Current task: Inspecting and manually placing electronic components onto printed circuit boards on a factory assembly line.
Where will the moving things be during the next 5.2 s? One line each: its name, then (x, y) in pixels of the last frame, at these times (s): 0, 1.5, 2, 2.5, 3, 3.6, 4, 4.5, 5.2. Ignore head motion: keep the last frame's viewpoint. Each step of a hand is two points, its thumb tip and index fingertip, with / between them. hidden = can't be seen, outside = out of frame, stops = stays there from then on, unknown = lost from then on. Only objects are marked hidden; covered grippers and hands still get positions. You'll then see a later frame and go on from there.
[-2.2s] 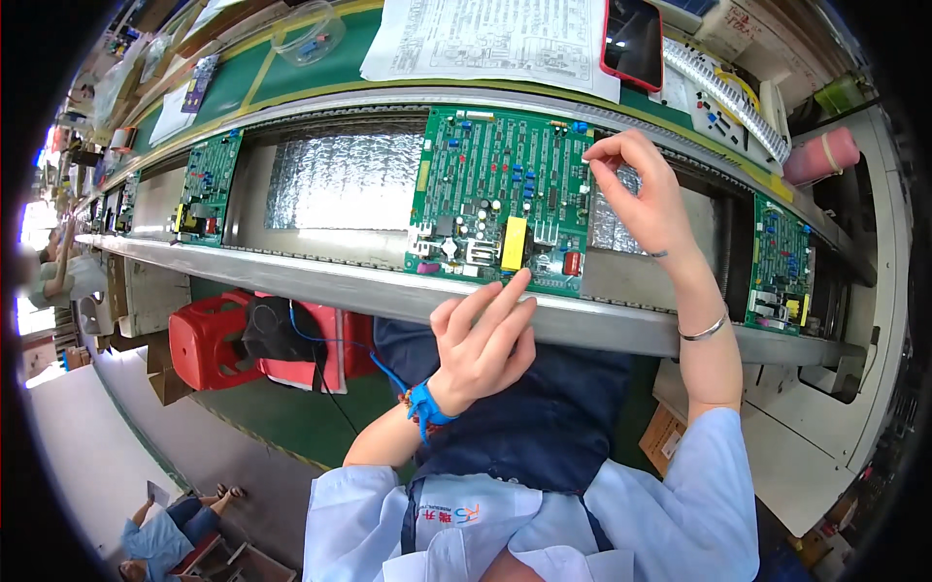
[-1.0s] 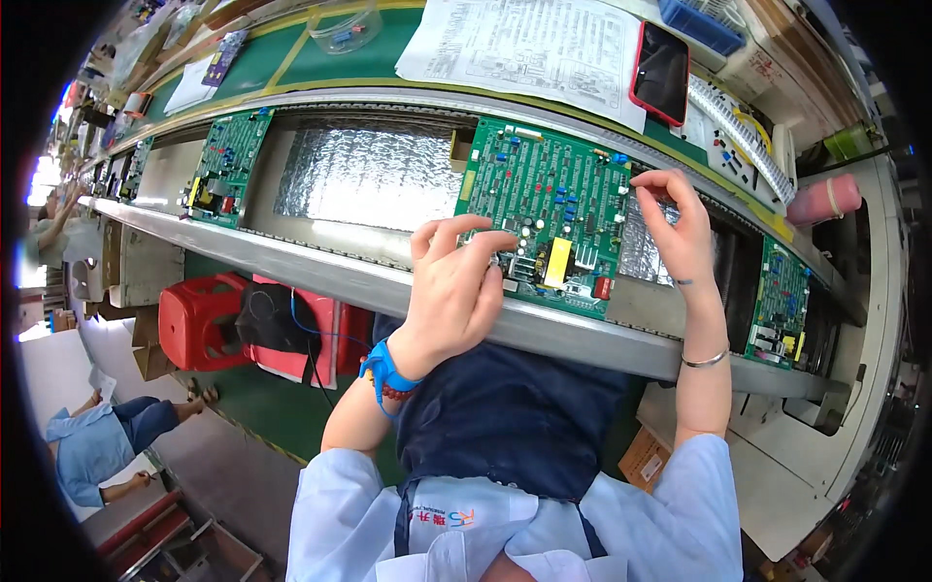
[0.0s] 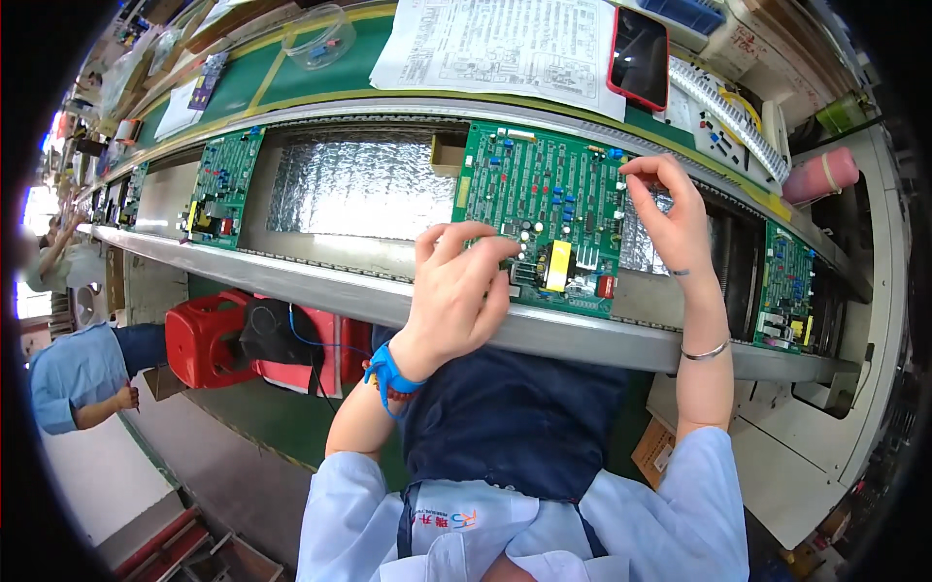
left hand: (493, 274)/(515, 246) (402, 117)/(420, 96) (391, 119)/(411, 99) (387, 119)/(406, 100) (377, 120)/(401, 100) (360, 119)/(380, 99) (353, 120)/(376, 97) (359, 118)/(382, 99) (478, 238)/(483, 230)

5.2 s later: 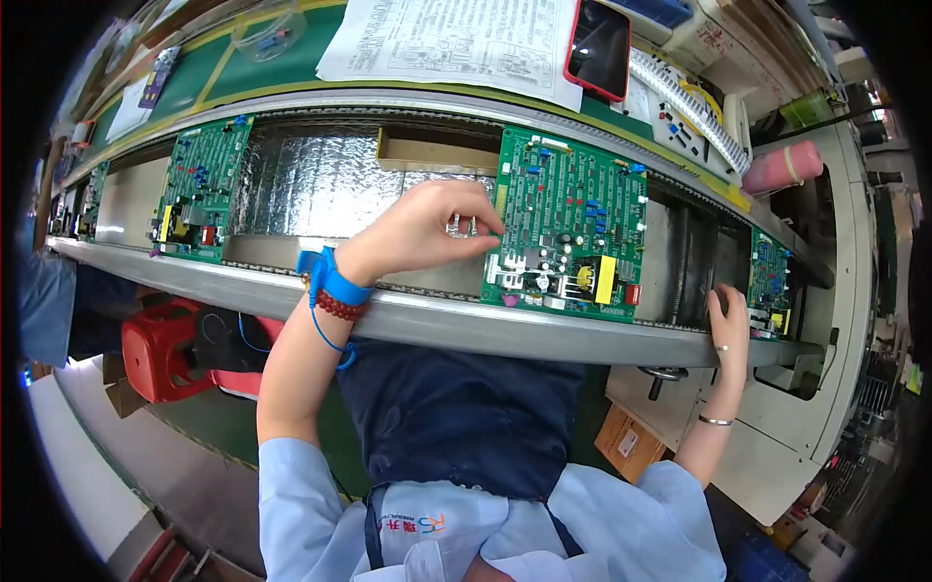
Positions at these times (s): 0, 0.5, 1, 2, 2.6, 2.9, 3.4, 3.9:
green circuit board with yellow transformer: (569, 221) (569, 221) (569, 221) (569, 221) (569, 221) (569, 221) (569, 221) (603, 231)
left hand: (491, 241)/(496, 233) (483, 229)/(490, 221) (459, 191)/(461, 184) (433, 169)/(435, 164) (416, 154)/(417, 148) (415, 156)/(417, 150) (412, 155)/(412, 149) (401, 155)/(404, 150)
right hand: (714, 294)/(721, 286) (721, 298)/(732, 292) (736, 296)/(747, 295) (750, 239)/(752, 234) (596, 209)/(598, 200) (594, 210)/(597, 202) (493, 263)/(490, 229) (470, 281)/(490, 250)

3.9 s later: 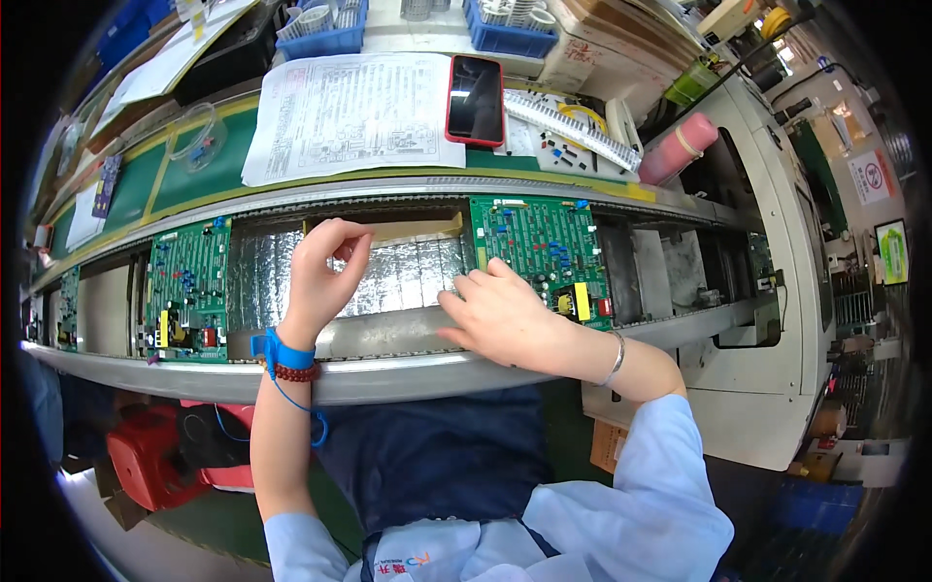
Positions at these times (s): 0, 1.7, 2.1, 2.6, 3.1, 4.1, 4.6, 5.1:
green circuit board with yellow transformer: (540, 262) (662, 261) (675, 260) stops
green circuit board with yellow transformer: (189, 290) (220, 284) (316, 275) (426, 259) (452, 262) stops
left hand: (365, 241)/(367, 236) (135, 314)/(148, 311) (201, 304)/(218, 289) (319, 310)/(322, 289) (362, 390)/(366, 374) (382, 375)/(387, 354) (431, 387)/(436, 364) (389, 382)/(395, 367)
right hand: (444, 332)/(454, 303) (589, 238)/(597, 224) (591, 194)/(596, 185) (457, 288)/(452, 268) (400, 323)/(394, 314) (514, 230)/(515, 224) (512, 233)/(514, 226) (520, 227)/(519, 220)

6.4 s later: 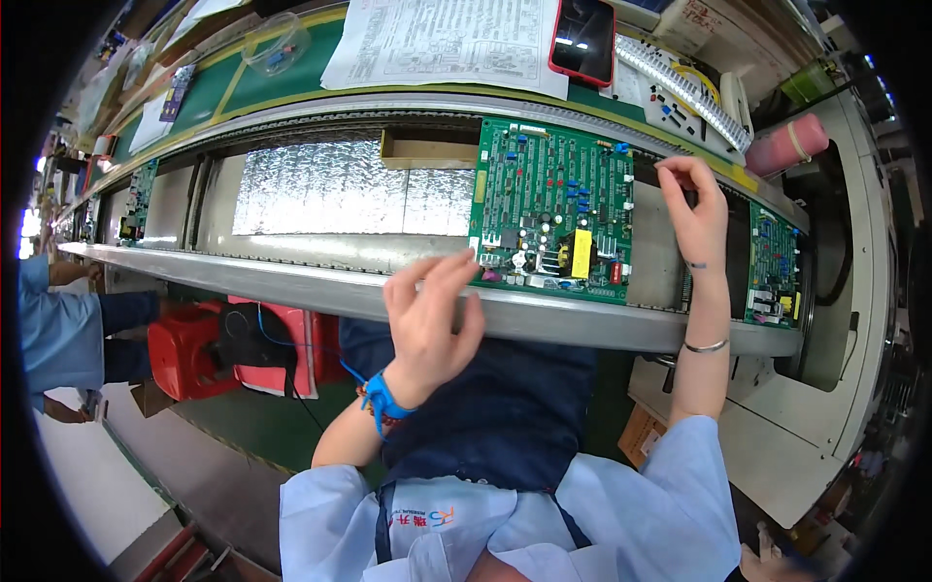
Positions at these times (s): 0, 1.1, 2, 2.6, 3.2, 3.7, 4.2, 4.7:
green circuit board with yellow transformer: (773, 263) (773, 263) (773, 263) (773, 263) (773, 263) (773, 263) (789, 272) (805, 277)
left hand: (465, 296)/(476, 261) (531, 268)/(564, 228) (589, 343)/(603, 323) (617, 341)/(628, 318) (653, 313)/(648, 294) (631, 347)/(655, 327) (409, 117)/(423, 89) (410, 120)/(423, 99)
right hand: (661, 176)/(661, 168) (718, 274)/(727, 261) (720, 274)/(731, 261) (718, 274)/(730, 261) (721, 272)/(731, 261) (730, 271)/(738, 263) (750, 268)/(762, 266) (773, 264)/(781, 269)

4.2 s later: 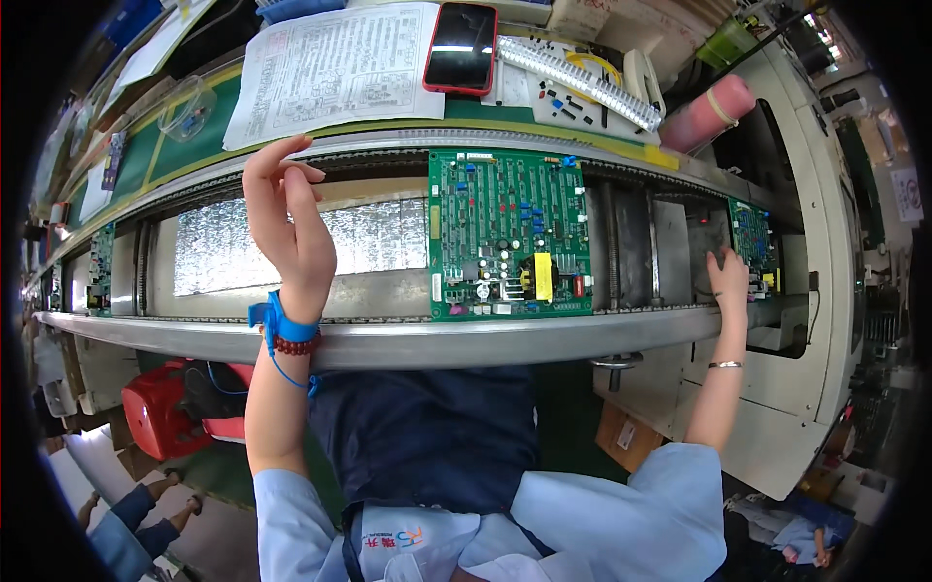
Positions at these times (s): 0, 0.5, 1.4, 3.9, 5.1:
right hand: (710, 254)/(723, 250) (736, 245)/(745, 248) (593, 238)/(584, 226) (565, 218)/(562, 207) (540, 218)/(533, 197)

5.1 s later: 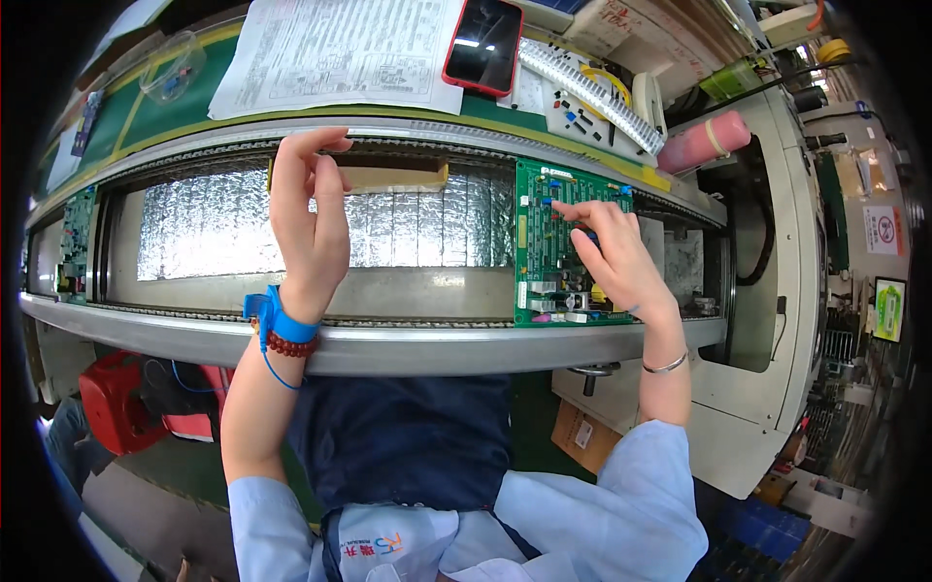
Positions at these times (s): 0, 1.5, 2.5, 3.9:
green circuit board with yellow transformer: (577, 243) (662, 259) hidden hidden
left hand: (326, 159)/(343, 132) (312, 172)/(327, 145) (293, 266)/(266, 260) (220, 297)/(217, 287)
right hand: (578, 236)/(569, 214) (587, 270)/(598, 263) (255, 146)/(251, 158) (254, 267)/(235, 247)

